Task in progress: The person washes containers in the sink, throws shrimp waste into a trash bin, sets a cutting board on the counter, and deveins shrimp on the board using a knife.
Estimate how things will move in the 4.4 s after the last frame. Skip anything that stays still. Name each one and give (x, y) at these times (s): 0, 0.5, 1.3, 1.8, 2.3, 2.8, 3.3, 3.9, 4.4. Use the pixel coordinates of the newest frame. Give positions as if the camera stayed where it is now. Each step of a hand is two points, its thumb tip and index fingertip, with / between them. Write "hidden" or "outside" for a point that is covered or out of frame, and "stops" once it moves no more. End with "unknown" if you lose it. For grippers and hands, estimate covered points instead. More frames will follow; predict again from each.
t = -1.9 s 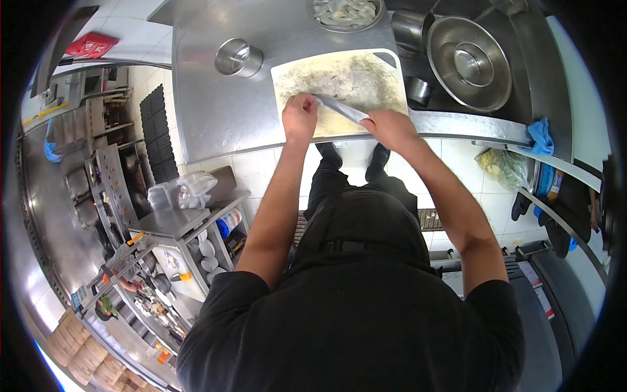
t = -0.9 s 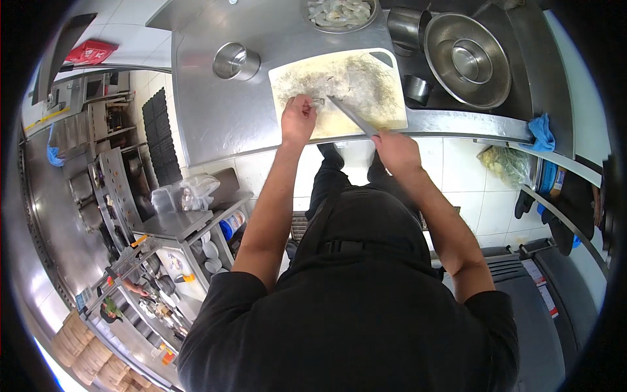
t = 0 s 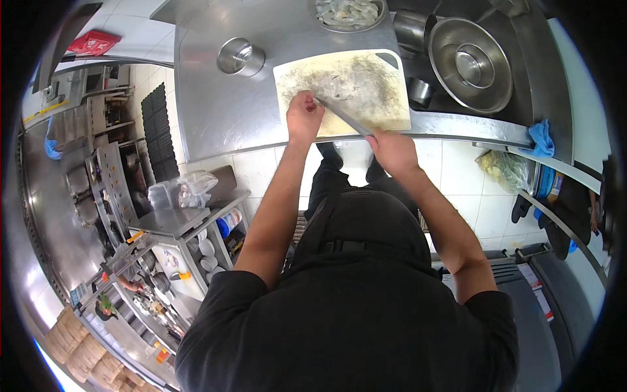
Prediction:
large chef's knife: (353, 122) (355, 121) (360, 112) (361, 115) (366, 115) (366, 112) (365, 123) (366, 122) (382, 113)
raw peeled shrimp: (315, 101) (317, 102) (321, 100) (324, 101) (327, 102) (324, 103) (321, 101) (316, 103) (232, 59)
left hand: (320, 105)/(314, 98) (320, 108)/(309, 93) (322, 110)/(312, 95) (323, 109)/(321, 97) (323, 109)/(327, 97) (319, 110)/(321, 100) (320, 110)/(317, 102) (309, 113)/(311, 105) (239, 63)/(234, 59)
right hand: (368, 139)/(379, 138) (370, 134)/(379, 135) (374, 127)/(383, 129) (376, 130)/(385, 133) (380, 132)/(389, 135) (380, 128)/(388, 131) (378, 141)/(387, 144) (380, 139)/(388, 142) (395, 132)/(404, 138)

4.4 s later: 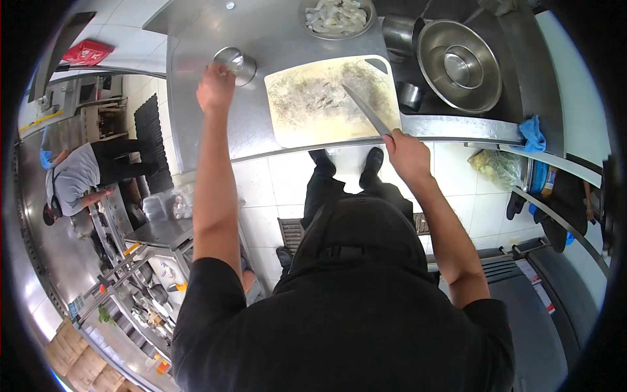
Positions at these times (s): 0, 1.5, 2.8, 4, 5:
large chef's knife: (373, 118) (395, 119) (331, 117) (333, 131) (341, 151)
raw peeled shrimp: hidden (287, 93) (297, 106) (301, 112) (295, 116)
left hand: (231, 73)/(225, 69) (293, 97)/(280, 90) (304, 111)/(300, 107) (301, 116)/(298, 112) (297, 119)/(292, 114)
right hand: (386, 136)/(395, 141) (406, 141)/(413, 147) (346, 133)/(348, 127) (344, 143)/(351, 145) (353, 165)/(363, 168)

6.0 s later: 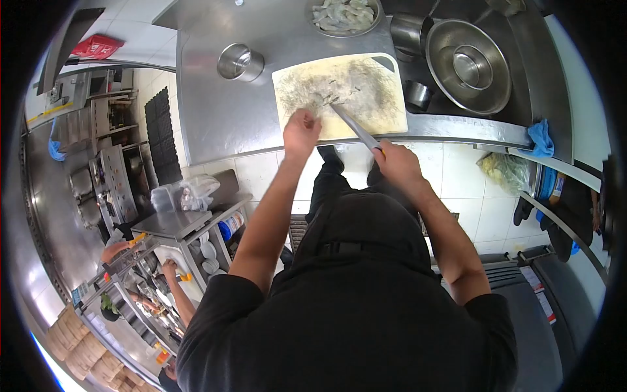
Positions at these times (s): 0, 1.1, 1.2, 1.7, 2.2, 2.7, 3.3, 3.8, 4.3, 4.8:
large chef's knife: (362, 134) (351, 135) (356, 135) (383, 125) (396, 139) (368, 127) (337, 121) (350, 141) (348, 138) (344, 128)
raw peeled shrimp: (315, 114) (313, 107) (313, 108) (242, 87) hidden hidden hidden hidden hidden hidden
left hand: (317, 121)/(310, 119) (312, 114)/(308, 105) (311, 116)/(307, 107) (255, 89)/(247, 86) (307, 96)/(312, 81) (305, 107)/(312, 95) (310, 106)/(309, 102) stops
right hand: (376, 151)/(384, 151) (363, 152)/(371, 154) (368, 152)/(376, 153) (394, 145)/(402, 149) (409, 161)/(415, 165) (383, 144)/(389, 148) (346, 131)/(353, 135) (363, 155)/(371, 160) (360, 150)/(370, 154) (358, 142)/(367, 144)

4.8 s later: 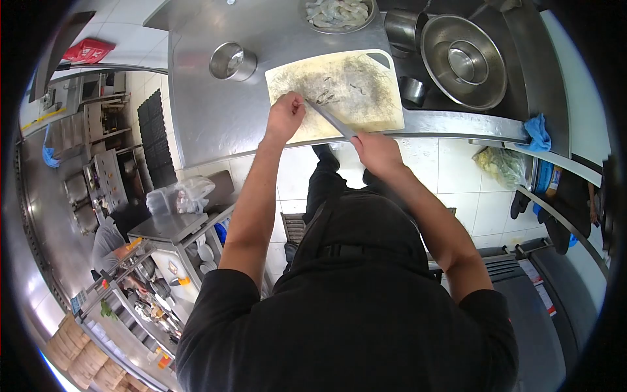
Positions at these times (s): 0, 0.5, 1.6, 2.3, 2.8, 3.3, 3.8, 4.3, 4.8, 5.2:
large chef's knife: (340, 126) (346, 131) (378, 113) (387, 115) (339, 114) (330, 111) (332, 112) (330, 124) (329, 128) (335, 142)
raw peeled shrimp: hidden hidden (329, 9) (298, 81) (298, 100) (299, 100) (301, 104) (300, 106) stops
left hand: (302, 107)/(301, 102) (299, 108)/(298, 102) (334, 12)/(325, 3) (310, 91)/(297, 84) (303, 106)/(297, 101) (303, 105)/(296, 102) (300, 108)/(298, 104) (300, 109)/(297, 105) (299, 111)/(297, 108) (298, 111)/(295, 111)
right hand: (355, 140)/(364, 141) (357, 144)/(365, 148) (390, 132)/(396, 138) (397, 135)/(402, 142) (355, 131)/(357, 120) (345, 127)/(350, 122) (345, 118)/(356, 126) (342, 139)/(351, 144) (342, 144)/(352, 148) (347, 155)/(358, 159)

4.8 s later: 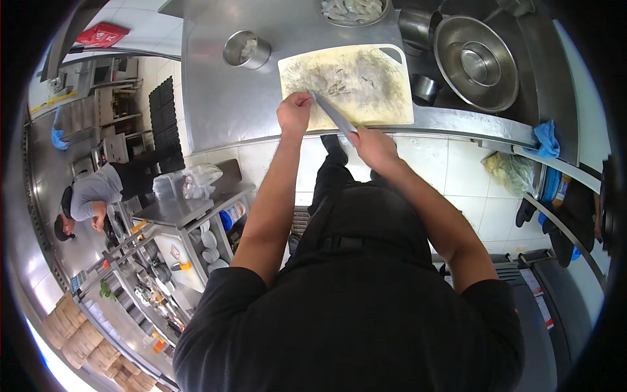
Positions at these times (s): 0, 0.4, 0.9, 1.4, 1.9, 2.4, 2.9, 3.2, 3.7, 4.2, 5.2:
large chef's knife: (339, 119) (344, 132) (348, 118) (357, 115) (367, 115) (353, 98) (342, 99) (346, 116) (351, 111) (349, 111) (373, 114)
raw peeled shrimp: (310, 97) (309, 99) (304, 95) (308, 96) (244, 51) hidden hidden hidden hidden hidden hidden
left hand: (310, 101)/(308, 98) (309, 100)/(306, 100) (310, 102)/(300, 91) (314, 98)/(306, 97) (249, 57)/(242, 53) (317, 84)/(314, 75) (315, 84)/(312, 76) (315, 83)/(312, 75) (313, 86)/(313, 79) (313, 90)/(311, 83) (365, 1)/outside
right hand: (351, 135)/(360, 139) (355, 146)/(366, 151) (358, 132)/(367, 137) (367, 131)/(375, 136) (380, 134)/(390, 138) (367, 112)/(374, 116) (351, 110)/(359, 115) (356, 134)/(364, 138) (362, 128)/(370, 132) (360, 128)/(368, 132) (380, 131)/(389, 139)

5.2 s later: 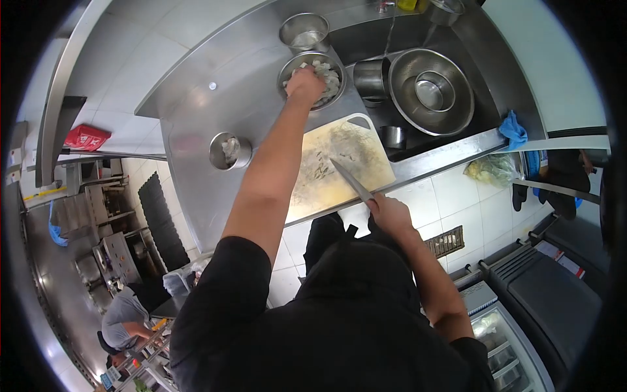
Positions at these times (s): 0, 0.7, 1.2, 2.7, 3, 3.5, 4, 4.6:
large chef's knife: (359, 187) (364, 172) (339, 189) (341, 196) (331, 187) (331, 192) (337, 206) (338, 210)
raw peeled shrimp: (310, 72) (288, 142) (303, 181) (306, 184) (305, 183) (306, 184) (304, 186) (304, 189)
left hand: (323, 79)/(311, 72) (292, 149)/(286, 142) (310, 186)/(303, 183) (304, 189)/(303, 185) (304, 188)/(303, 185) (304, 189)/(303, 185) (304, 191)/(300, 189) (302, 192)/(300, 192)
right hand: (370, 201)/(378, 203) (377, 191)/(384, 190) (358, 203)/(359, 193) (356, 204)/(364, 204) (343, 194)/(350, 194) (343, 201)/(351, 201) (350, 217)/(359, 217) (353, 223)/(361, 221)

